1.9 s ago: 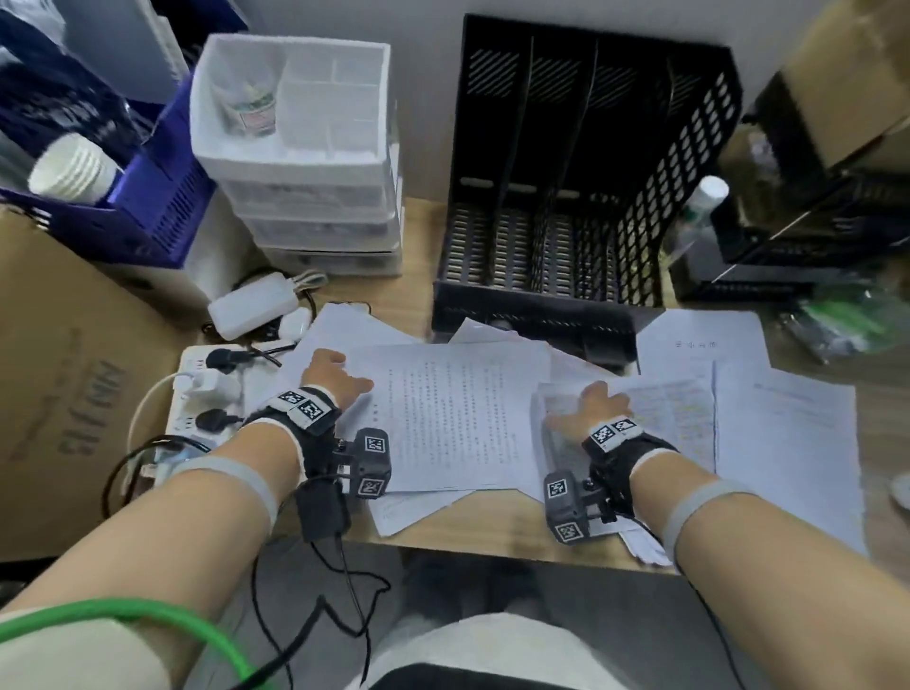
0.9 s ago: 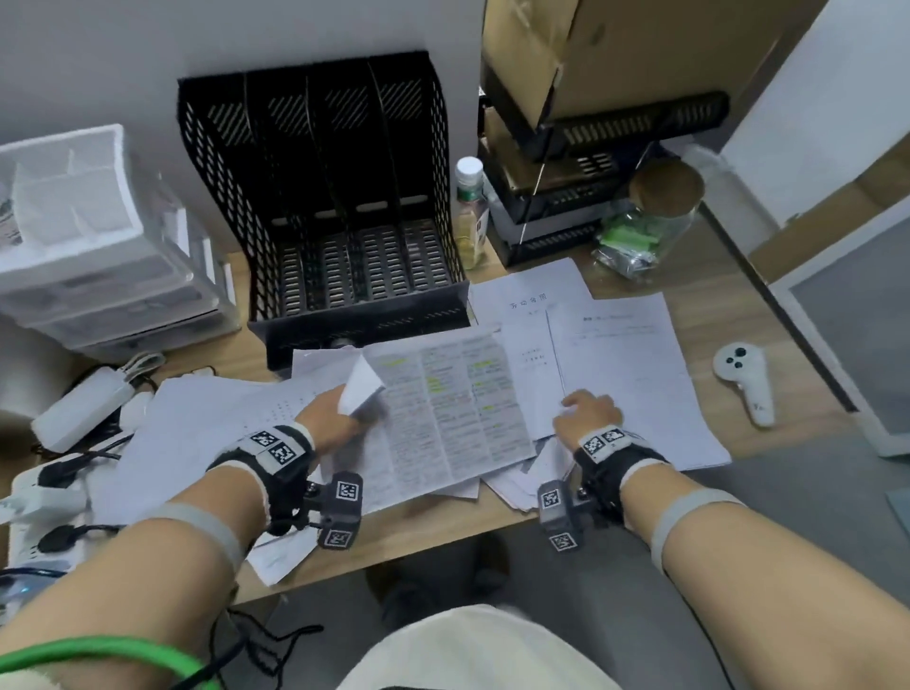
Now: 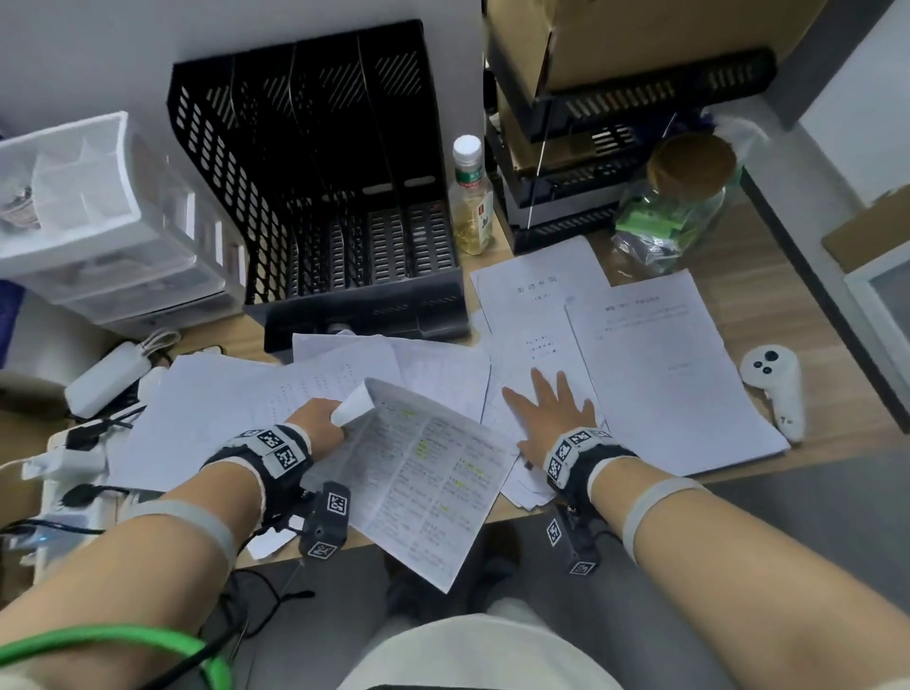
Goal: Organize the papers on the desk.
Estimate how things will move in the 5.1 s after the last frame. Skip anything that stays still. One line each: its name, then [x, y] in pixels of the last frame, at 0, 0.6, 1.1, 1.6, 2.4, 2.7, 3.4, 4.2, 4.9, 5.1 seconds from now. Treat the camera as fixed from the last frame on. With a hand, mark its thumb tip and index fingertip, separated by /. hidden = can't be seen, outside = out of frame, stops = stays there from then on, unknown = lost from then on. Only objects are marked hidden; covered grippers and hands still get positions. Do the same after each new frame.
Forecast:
stack of highlighted notes: [424, 477] [380, 493] [384, 494] [368, 463] [363, 450] [370, 437] [368, 494] [513, 515] [351, 366] [328, 429]
left hand: [345, 426]/[347, 430] [326, 436]/[334, 439] [334, 434]/[336, 434] [312, 413]/[329, 410] [313, 408]/[329, 412] [312, 410]/[323, 412] [455, 349]/[468, 375] [293, 421]/[295, 412] [280, 435]/[288, 434] [249, 431]/[255, 420]
right hand: [522, 444]/[510, 387] [507, 433]/[522, 419] [536, 475]/[534, 484] [570, 514]/[586, 504] [623, 399]/[625, 424] [694, 427]/[709, 412] [650, 575]/[639, 549] [544, 551]/[565, 564] [468, 437]/[463, 415] [446, 446]/[466, 425]

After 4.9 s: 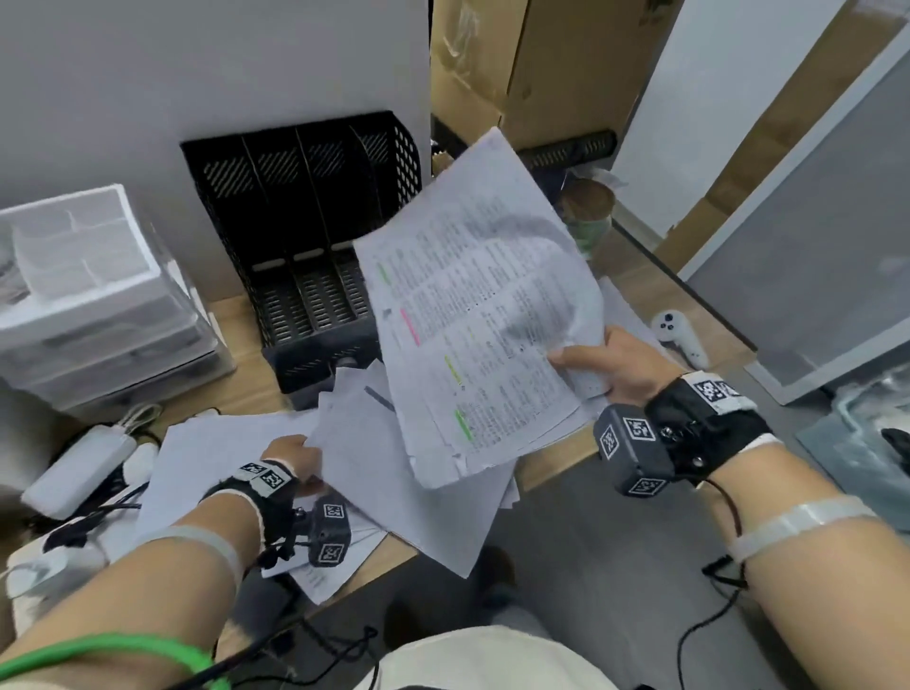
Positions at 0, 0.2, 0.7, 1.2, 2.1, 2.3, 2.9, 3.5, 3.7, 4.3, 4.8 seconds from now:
stack of highlighted notes: [481, 313] [425, 402] [399, 432] [416, 447] [362, 399] [383, 420] [396, 405] [234, 378] [187, 400] [185, 401] [171, 470]
printed text document: [338, 474] [338, 474] [338, 474] [338, 474] [338, 474] [338, 474] [338, 474] [338, 474] [317, 473] [434, 411] [436, 416]
left hand: [321, 465]/[324, 465] [288, 469]/[294, 454] [326, 452]/[297, 457] [353, 445]/[342, 442] [260, 407]/[268, 398] [298, 435]/[305, 419] [334, 432]/[329, 423] [144, 446]/[144, 450] [94, 483]/[94, 493] [106, 480]/[106, 495] [65, 536]/[76, 551]
right hand: [552, 362]/[539, 352] [512, 399]/[514, 386] [480, 388]/[465, 389] [483, 399]/[469, 396] [457, 364]/[446, 359] [458, 398]/[452, 390] [450, 419]/[451, 403] [419, 439]/[449, 411] [421, 459]/[439, 432] [480, 408]/[492, 372] [259, 599]/[302, 511]

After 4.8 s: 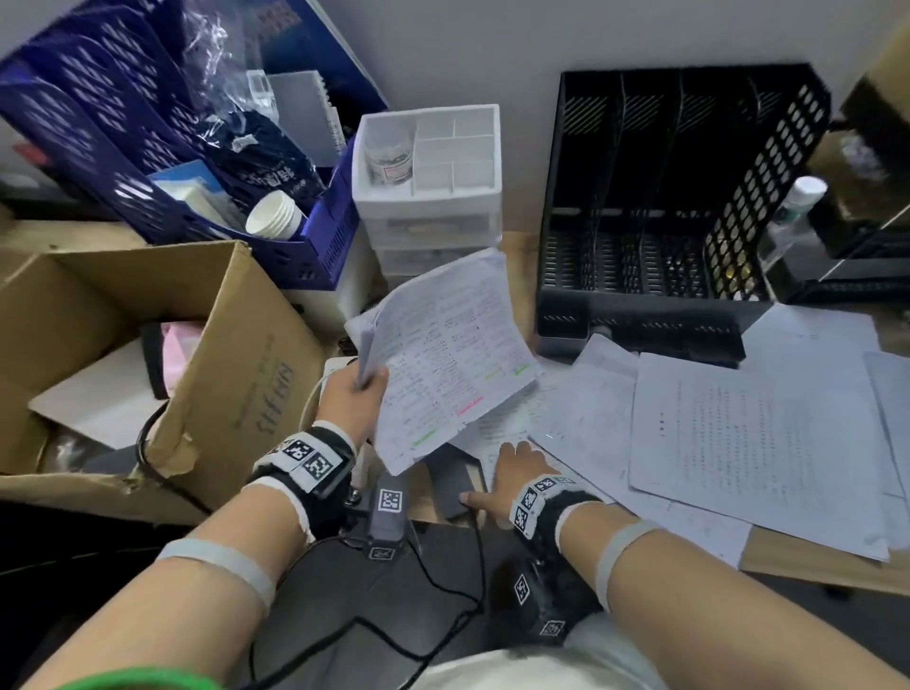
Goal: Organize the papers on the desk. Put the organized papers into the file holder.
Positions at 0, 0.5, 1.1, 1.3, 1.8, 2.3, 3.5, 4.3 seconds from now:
stack of highlighted notes: [444, 356] [412, 374] [431, 390] [445, 397] [459, 388] [458, 340] [617, 240] [636, 120]
left hand: [383, 368]/[388, 383] [362, 389]/[372, 396] [387, 398]/[387, 395] [423, 387]/[422, 390] [440, 398]/[442, 389] [388, 350]/[390, 338] [566, 286]/[576, 279] [580, 295]/[560, 216]
right hand: [463, 493]/[512, 443] [485, 494]/[519, 438] [522, 359]/[517, 351] [456, 406]/[446, 404] [442, 442]/[412, 425] [557, 348]/[592, 314] [577, 202]/[629, 182] [633, 134]/[640, 127]

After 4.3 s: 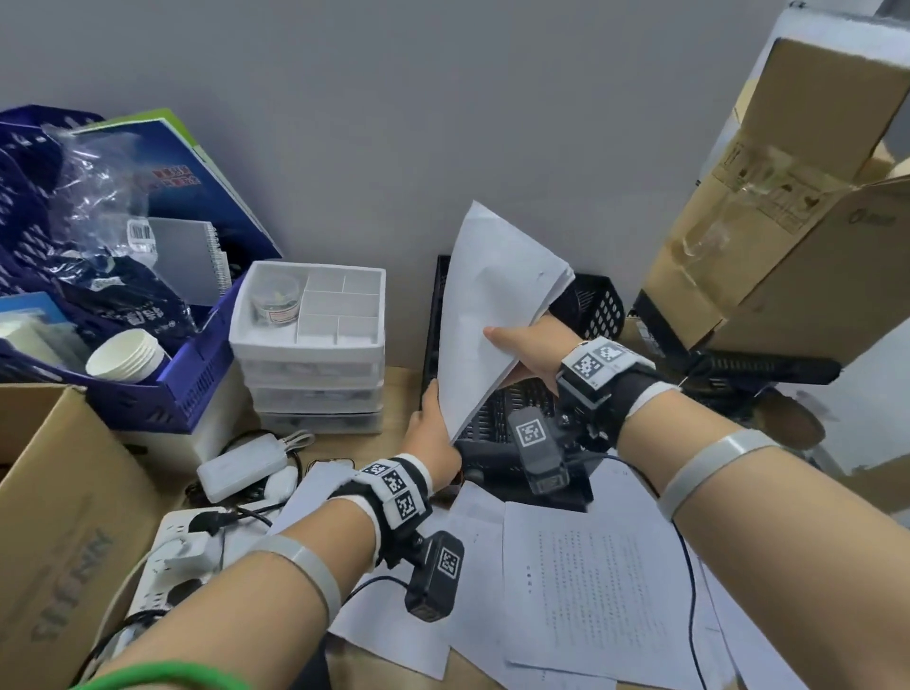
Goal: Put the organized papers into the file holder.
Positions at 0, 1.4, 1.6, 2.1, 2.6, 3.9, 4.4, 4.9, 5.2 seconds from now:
stack of highlighted notes: [491, 313] [455, 358] stops
paper stack with bold title: [391, 605] [368, 551] [365, 550] [397, 476] [580, 520] [640, 620] [656, 646] [709, 596] [699, 600]
printed text document: [604, 590] [604, 590] [604, 590] [604, 590] [604, 590] [604, 590] [507, 585] [388, 572] [392, 573]
left hand: [450, 451]/[434, 377] [307, 536]/[293, 500] [302, 538]/[283, 510] [399, 453]/[410, 443] [454, 531]/[455, 532] [536, 581]/[548, 571] [463, 578]/[492, 578] [318, 569]/[315, 549] [342, 562]/[326, 528]
right hand: [485, 332]/[492, 322] [437, 591]/[431, 573] [449, 618]/[431, 593] [377, 602]/[404, 500] [572, 591]/[557, 592] [732, 652]/[718, 646] [751, 666]/[731, 654] [775, 687]/[769, 675] outside

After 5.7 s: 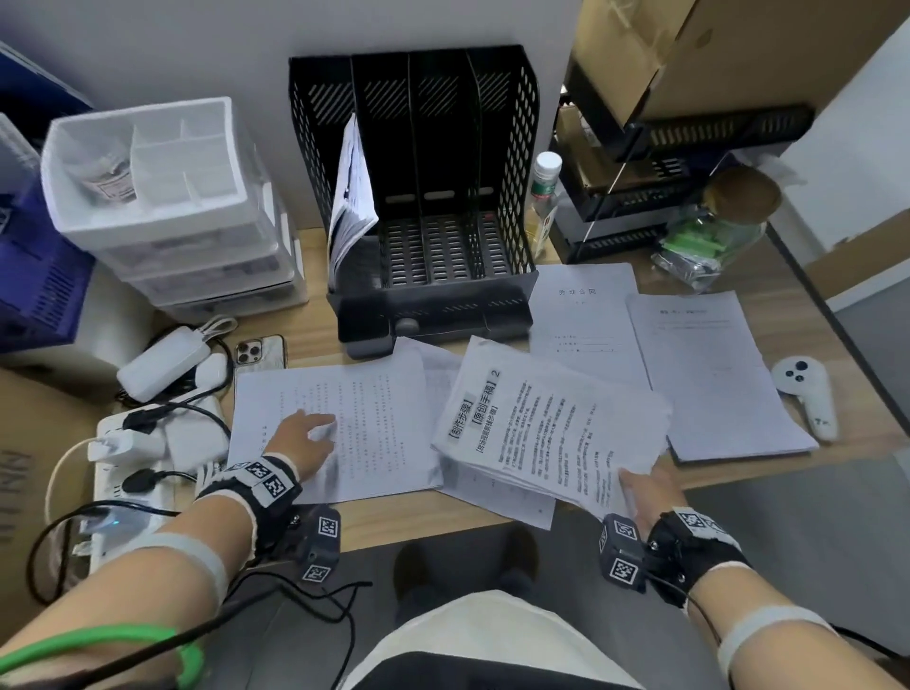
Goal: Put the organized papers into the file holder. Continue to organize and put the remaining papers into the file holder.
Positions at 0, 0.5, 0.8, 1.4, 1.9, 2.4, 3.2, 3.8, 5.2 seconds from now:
paper stack with bold title: [552, 424] [412, 412] [344, 428] [338, 375] [481, 251] [417, 145] [418, 110] [371, 141] [403, 216]
printed text document: [334, 430] [234, 446] hidden hidden hidden hidden hidden hidden hidden
left hand: [325, 442]/[331, 420] [201, 414]/[230, 422] [263, 457]/[237, 441] [282, 404]/[303, 381] [370, 254]/[397, 269] [359, 236]/[332, 166] [394, 198]/[380, 161] [392, 209]/[374, 188] [416, 407]/[434, 395]
right hand: [625, 478]/[617, 462] [475, 420]/[480, 414] [420, 422]/[438, 386] [357, 476]/[376, 369] [490, 320]/[497, 332] [417, 197]/[427, 191] [413, 170]/[415, 173] [388, 255]/[372, 207] [582, 442]/[609, 414]

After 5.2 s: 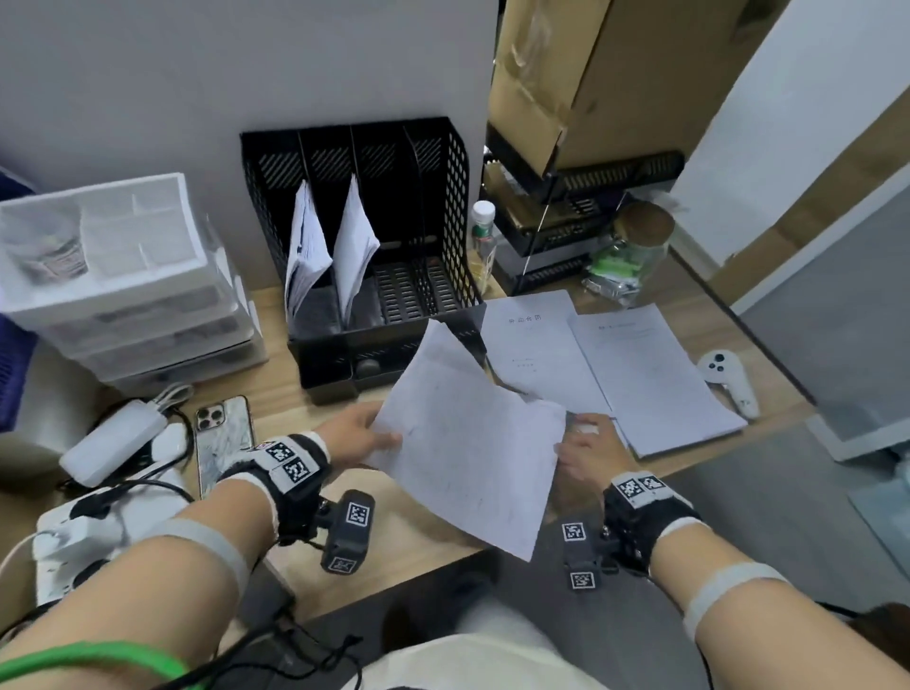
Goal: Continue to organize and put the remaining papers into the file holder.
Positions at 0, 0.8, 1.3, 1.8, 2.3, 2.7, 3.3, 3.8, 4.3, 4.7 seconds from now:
stack of white forms and documents: [654, 377] [654, 377] [654, 377] [619, 403] [596, 404] [574, 405] [557, 344] [567, 340] [576, 341] [585, 344]
left hand: [397, 440]/[412, 426] [543, 381]/[538, 373] [519, 397]/[525, 396] [516, 387]/[486, 377] [526, 411]/[529, 394] [562, 378]/[559, 387] [543, 350]/[534, 340] [573, 291]/[554, 281] [580, 299]/[573, 289] [586, 294]/[574, 285]
right hand: [554, 450]/[573, 421] [638, 378]/[625, 372] [617, 407]/[606, 402] [676, 390]/[676, 384] [684, 388]/[688, 384] [647, 399]/[643, 397] [630, 321]/[627, 311] [630, 311]/[634, 297] [638, 325]/[644, 310] [647, 319]/[649, 303]

